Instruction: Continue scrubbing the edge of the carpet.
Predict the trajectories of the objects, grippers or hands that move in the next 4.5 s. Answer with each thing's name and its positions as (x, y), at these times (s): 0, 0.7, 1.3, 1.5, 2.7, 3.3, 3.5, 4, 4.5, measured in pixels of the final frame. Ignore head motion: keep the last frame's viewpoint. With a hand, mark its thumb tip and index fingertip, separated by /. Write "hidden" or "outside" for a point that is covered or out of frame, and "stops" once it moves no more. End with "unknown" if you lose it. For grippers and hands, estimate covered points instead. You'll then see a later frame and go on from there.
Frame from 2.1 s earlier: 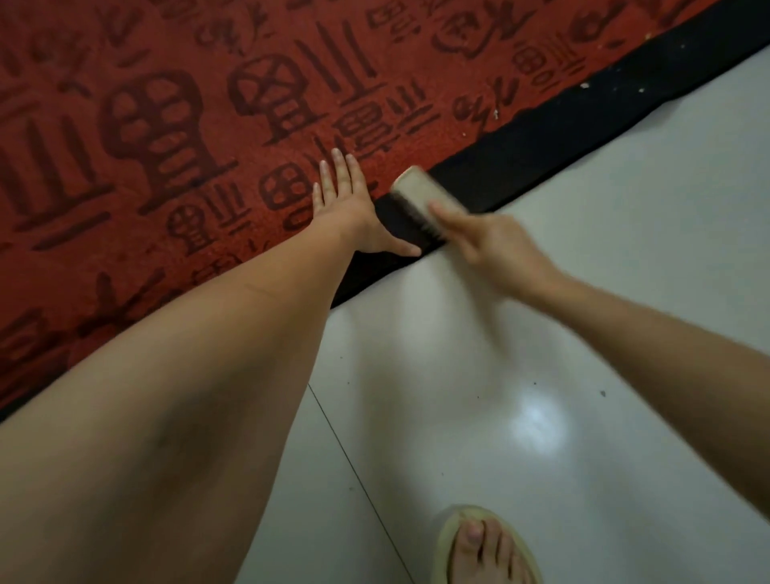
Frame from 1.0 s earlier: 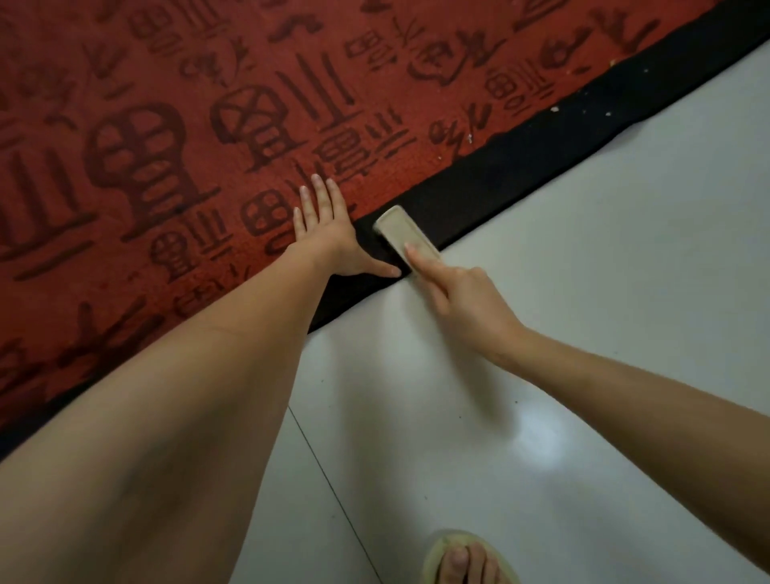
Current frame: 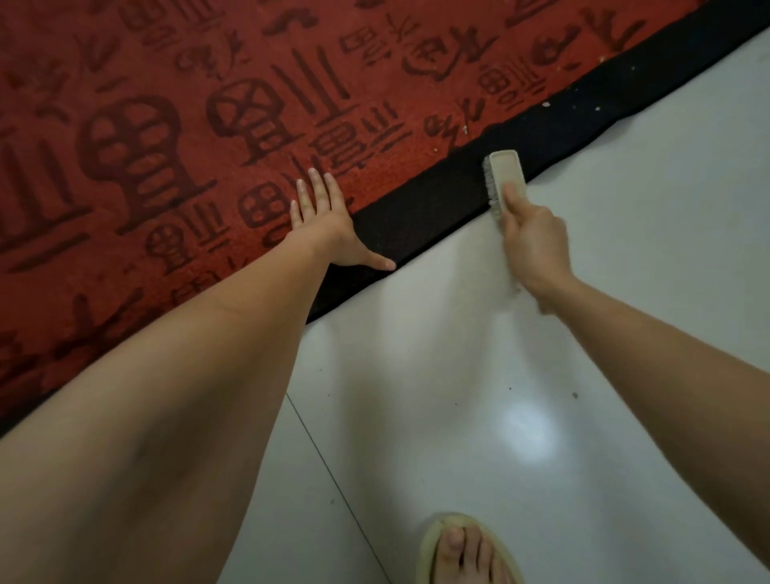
beige scrub brush: (507, 184) (423, 213) (291, 309) (369, 240) (178, 397) (149, 377) (91, 347) (108, 311) (10, 520)
left hand: (396, 269)/(324, 173) (357, 297)/(305, 202) (299, 320)/(254, 231) (295, 326)/(250, 235) (160, 409)/(106, 317) (101, 446)/(48, 362) (93, 435)/(37, 363) (69, 469)/outside outside
right hand: (508, 208)/(506, 180) (427, 241)/(419, 209) (318, 341)/(285, 307) (377, 273)/(369, 236) (234, 414)/(170, 396) (193, 413)/(139, 390) (143, 371)/(85, 347) (147, 336)/(109, 312) (62, 502)/(5, 507)

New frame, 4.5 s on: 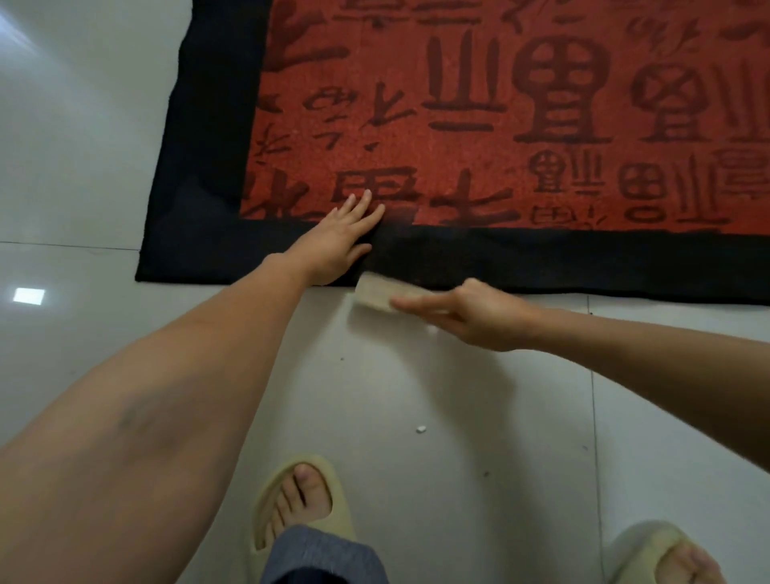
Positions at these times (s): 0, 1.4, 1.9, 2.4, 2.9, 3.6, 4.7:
beige scrub brush: (395, 297) (407, 224) (374, 282) (403, 239) (461, 244) (426, 260) (513, 273)
left hand: (367, 243)/(380, 202) (383, 288)/(340, 188) (344, 258)/(346, 200) (324, 207)/(341, 190) (391, 284)/(387, 187) (381, 286)/(382, 190) (487, 280)/(493, 181)
right hand: (429, 309)/(396, 287) (443, 249)/(406, 217) (404, 308)/(372, 288) (428, 268)/(406, 234) (446, 287)/(448, 240) (415, 301)/(414, 258) (514, 311)/(512, 268)

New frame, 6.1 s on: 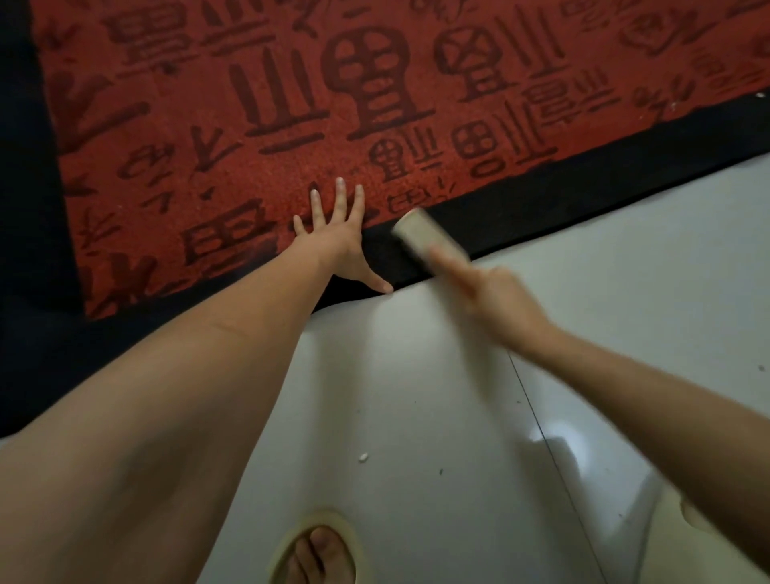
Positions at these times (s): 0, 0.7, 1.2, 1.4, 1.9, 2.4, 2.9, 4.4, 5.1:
beige scrub brush: (430, 242) (415, 257) (557, 194) (508, 236) (551, 187) (519, 228) (600, 169) (757, 170) (566, 178)
left hand: (390, 296)/(358, 189) (390, 294)/(357, 188) (445, 263)/(430, 164) (419, 260)/(427, 170) (471, 244)/(443, 163) (480, 265)/(462, 162) (508, 246)/(485, 149) (509, 249)/(509, 145) (505, 250)/(502, 146)
right hand: (460, 285)/(430, 239) (449, 296)/(419, 259) (549, 235)/(541, 192) (538, 269)/(513, 238) (543, 222)/(542, 189) (552, 274)/(518, 227) (610, 211)/(593, 165) (756, 194)/(747, 162) (570, 207)/(553, 182)

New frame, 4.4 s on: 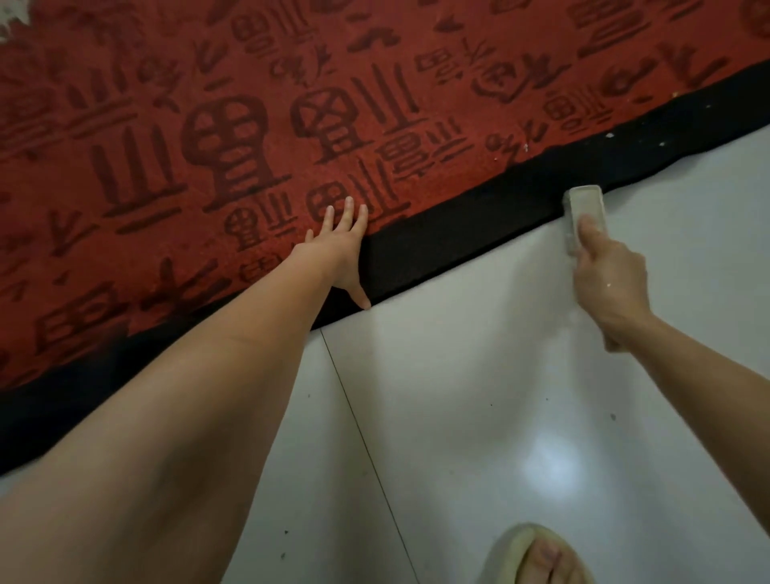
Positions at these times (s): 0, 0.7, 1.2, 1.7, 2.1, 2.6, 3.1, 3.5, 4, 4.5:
beige scrub brush: (586, 218) (404, 238) (374, 306) (490, 229) (493, 242) (556, 213) (575, 213) (608, 172) (502, 155) (654, 214)
left hand: (365, 309)/(361, 203) (361, 309)/(355, 205) (348, 324)/(350, 216) (348, 323)/(351, 215) (366, 305)/(351, 213) (449, 269)/(417, 176) (444, 269)/(416, 183) (405, 200)/(386, 128) (486, 225)/(457, 125) (485, 230)/(450, 127)
right hand: (586, 242)/(579, 209) (410, 266)/(397, 241) (414, 342)/(381, 300) (501, 270)/(482, 226) (500, 268)/(491, 238) (560, 247)/(550, 210) (575, 240)/(569, 213) (608, 210)/(601, 170) (510, 178)/(498, 155) (631, 236)/(644, 206)

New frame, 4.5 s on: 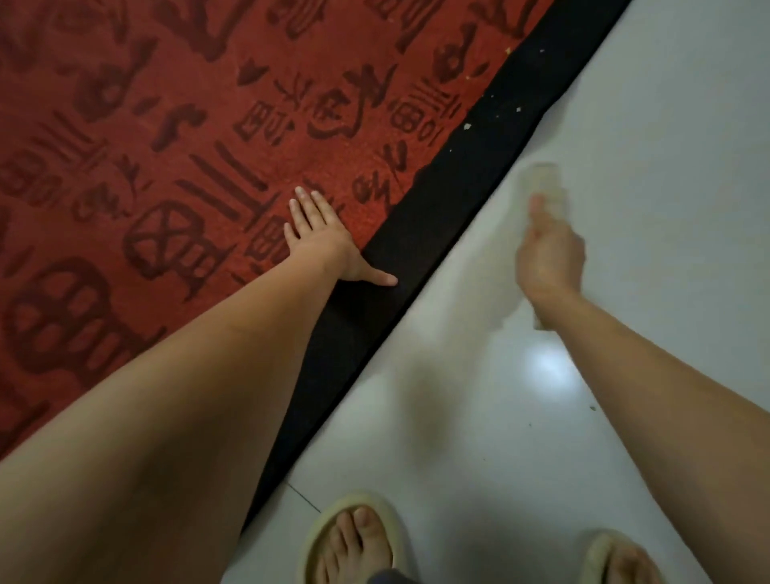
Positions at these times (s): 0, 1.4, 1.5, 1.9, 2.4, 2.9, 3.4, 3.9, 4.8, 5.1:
beige scrub brush: (545, 196) (607, 119) (565, 95) (577, 85) (657, 66) (582, 40) (632, 74) (545, 73) (405, 216) (422, 216)
left hand: (398, 285)/(311, 191) (437, 211)/(375, 119) (454, 195)/(384, 114) (468, 174)/(397, 99) (482, 145)/(401, 84) (514, 134)/(446, 55) (493, 166)/(415, 84) (483, 185)/(425, 92) (400, 274)/(332, 178) (369, 291)/(329, 199)
right hand: (534, 226)/(532, 189) (584, 144)/(587, 111) (564, 131)/(568, 98) (573, 118)/(574, 82) (627, 91)/(636, 62) (580, 73)/(576, 43) (625, 101)/(626, 68) (546, 109)/(534, 81) (441, 230)/(403, 203) (454, 238)/(417, 204)

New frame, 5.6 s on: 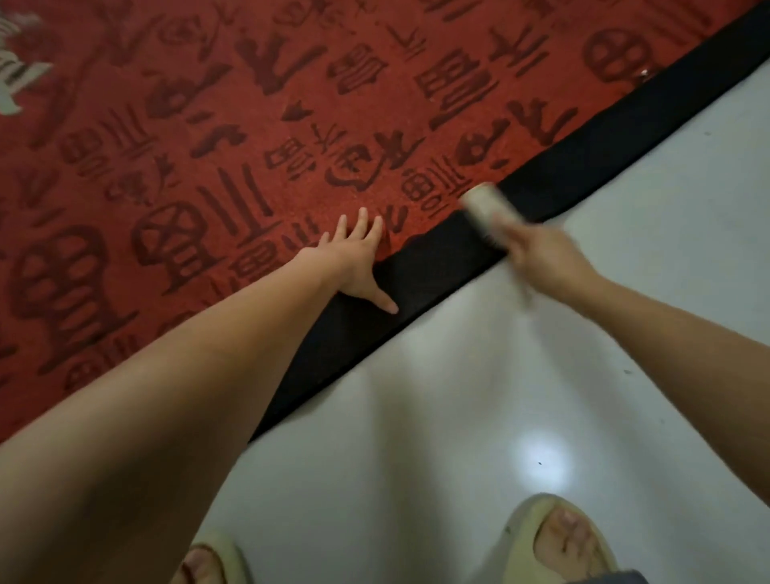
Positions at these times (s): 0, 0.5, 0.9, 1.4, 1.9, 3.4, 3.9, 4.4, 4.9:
beige scrub brush: (494, 216) (465, 238) (420, 250) (450, 212) (367, 293) (453, 252) (559, 176) (588, 152) (540, 164)
left hand: (394, 311)/(377, 212) (439, 297)/(412, 200) (402, 319)/(384, 216) (377, 329)/(342, 227) (351, 341)/(337, 228) (424, 288)/(400, 193) (466, 269)/(455, 175) (464, 271)/(455, 171) (516, 236)/(498, 145)
right hand: (509, 237)/(492, 204) (471, 263)/(456, 236) (431, 276)/(412, 244) (463, 240)/(448, 205) (381, 320)/(358, 286) (477, 269)/(459, 238) (568, 201)/(563, 174) (586, 178)/(581, 158) (551, 183)/(542, 157)

